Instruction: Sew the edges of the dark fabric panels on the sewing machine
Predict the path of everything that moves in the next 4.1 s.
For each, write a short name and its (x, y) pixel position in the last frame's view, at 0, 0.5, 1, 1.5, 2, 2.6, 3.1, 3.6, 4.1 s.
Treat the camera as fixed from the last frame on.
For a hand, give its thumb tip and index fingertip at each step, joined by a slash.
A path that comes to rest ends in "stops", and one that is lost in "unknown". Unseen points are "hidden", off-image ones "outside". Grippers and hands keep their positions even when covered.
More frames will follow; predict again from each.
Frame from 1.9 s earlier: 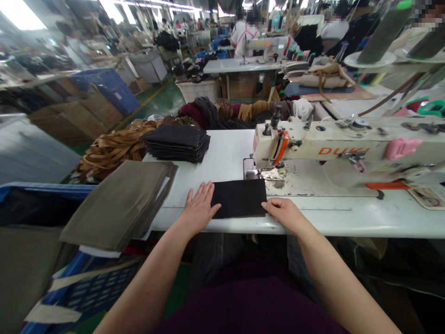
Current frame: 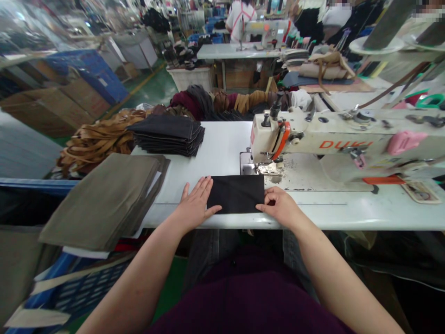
dark fabric panel with olive reverse: (234, 194) (235, 194) (234, 195) (232, 196) (232, 195) (232, 192) (232, 191) (232, 189) (233, 180)
left hand: (217, 203)/(212, 180) (218, 204)/(212, 180) (227, 195)/(224, 181) (253, 194)/(261, 182) (258, 194)/(262, 179) (256, 188)/(262, 177) (256, 187)/(261, 177) (252, 187)/(260, 176) (252, 199)/(258, 193)
right hand: (257, 205)/(267, 209) (257, 207)/(266, 209) (258, 206)/(266, 191) (258, 207)/(266, 187) (259, 205)/(267, 185) (258, 201)/(267, 184) (260, 201)/(263, 186) (260, 200)/(262, 186) (263, 192)/(262, 181)

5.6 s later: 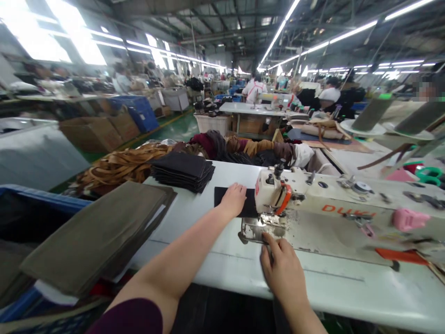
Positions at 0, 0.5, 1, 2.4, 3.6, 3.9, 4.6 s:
dark fabric panel with olive reverse: (238, 201) (230, 208) (224, 227) (184, 164) stops
dark fabric panel with olive reverse: (99, 232) (99, 232) (99, 232) (109, 222) (108, 227) (112, 217) (203, 251)
left hand: (244, 197)/(246, 192) (230, 190)/(229, 190) (220, 207)/(219, 208) (131, 233)/(130, 226) (116, 238)/(114, 237) (95, 221)/(96, 220) (210, 248)/(216, 244)
right hand: (266, 248)/(265, 234) (263, 248)/(265, 233) (265, 247)/(265, 234) (264, 248)/(266, 233) (263, 252)/(265, 234) (264, 251)/(266, 234) (233, 259)/(223, 251)

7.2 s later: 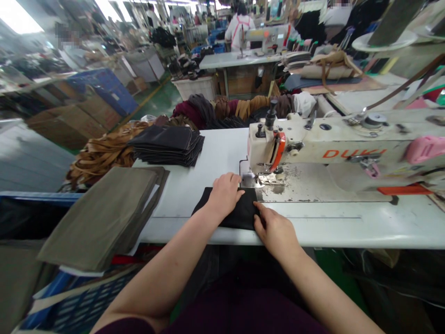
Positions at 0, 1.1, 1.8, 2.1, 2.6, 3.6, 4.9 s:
dark fabric panel with olive reverse: (225, 208) (229, 197) (229, 195) (230, 194) (230, 181) (230, 162) (226, 205)
left hand: (242, 190)/(242, 186) (253, 198)/(261, 189) (254, 195)/(260, 186) (252, 200)/(259, 190) (250, 206)/(258, 198) (248, 185)/(256, 179) (223, 192)/(222, 190)
right hand: (258, 216)/(255, 203) (263, 207)/(261, 194) (263, 206)/(262, 194) (263, 207)/(262, 195) (262, 206)/(260, 195) (266, 203)/(262, 186) (275, 203)/(268, 190)

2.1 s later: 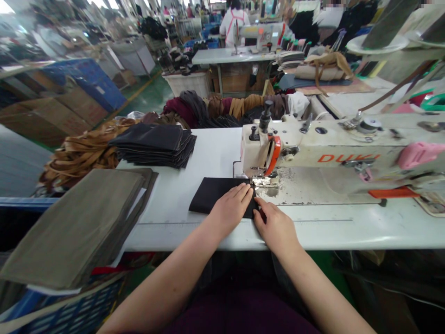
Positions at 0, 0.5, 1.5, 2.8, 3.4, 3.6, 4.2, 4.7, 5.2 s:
dark fabric panel with olive reverse: (222, 198) (223, 184) (223, 164) (219, 209) (224, 208) stops
left hand: (246, 203)/(253, 193) (243, 210)/(251, 202) (241, 187)/(250, 182) (215, 195)/(214, 193) (222, 209)/(210, 191) (216, 207)/(209, 188) (217, 210)/(206, 188) (218, 203)/(210, 187) (248, 212)/(256, 197)
right hand: (257, 211)/(256, 198) (256, 209)/(254, 198) (260, 206)/(256, 189) (269, 206)/(262, 194) (255, 213)/(255, 214) (255, 214)/(259, 220) (253, 220)/(259, 225) (251, 224)/(259, 220) (252, 224)/(260, 216)

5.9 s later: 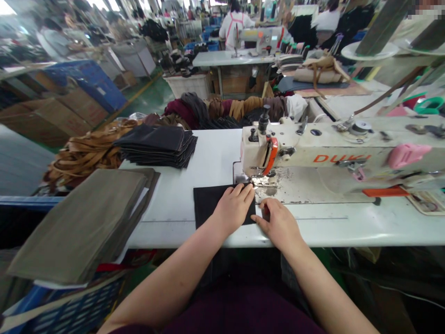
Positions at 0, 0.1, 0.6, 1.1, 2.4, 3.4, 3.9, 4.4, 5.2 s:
dark fabric panel with olive reverse: (225, 206) (225, 206) (224, 205) (224, 203) (224, 173) (228, 178) (165, 133) (156, 138) (156, 138)
left hand: (250, 204)/(255, 191) (250, 203)/(255, 190) (249, 203)/(254, 189) (246, 201)/(253, 188) (241, 191)/(249, 184) (220, 168)/(218, 167) (151, 138)/(153, 141) (136, 183)/(125, 179) (82, 214)/(82, 214)
right hand: (256, 215)/(262, 210) (256, 214)/(262, 209) (256, 215)/(255, 200) (257, 212)/(254, 199) (261, 205)/(257, 191) unknown

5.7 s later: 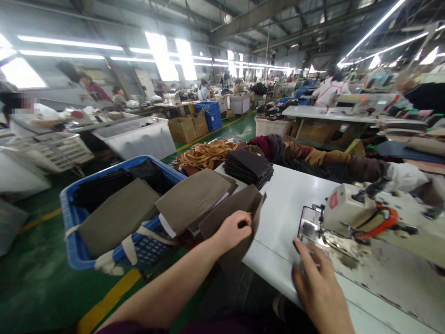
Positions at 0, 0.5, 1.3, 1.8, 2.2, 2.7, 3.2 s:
dark fabric panel with olive reverse: (233, 224) (269, 236) (278, 246) (282, 241) (278, 247) (278, 246) (275, 244)
left hand: (248, 229)/(249, 229) (239, 237)/(255, 236) (252, 231)/(248, 236) (277, 231)/(282, 221) (293, 238)/(292, 236) (295, 236)/(291, 236) (295, 235)/(290, 233)
right hand: (300, 267)/(298, 244) (299, 271)/(295, 270) (308, 272)/(314, 290) (307, 274)/(303, 274) (309, 275)/(304, 274) (308, 274)/(311, 257) (308, 272)/(305, 256)

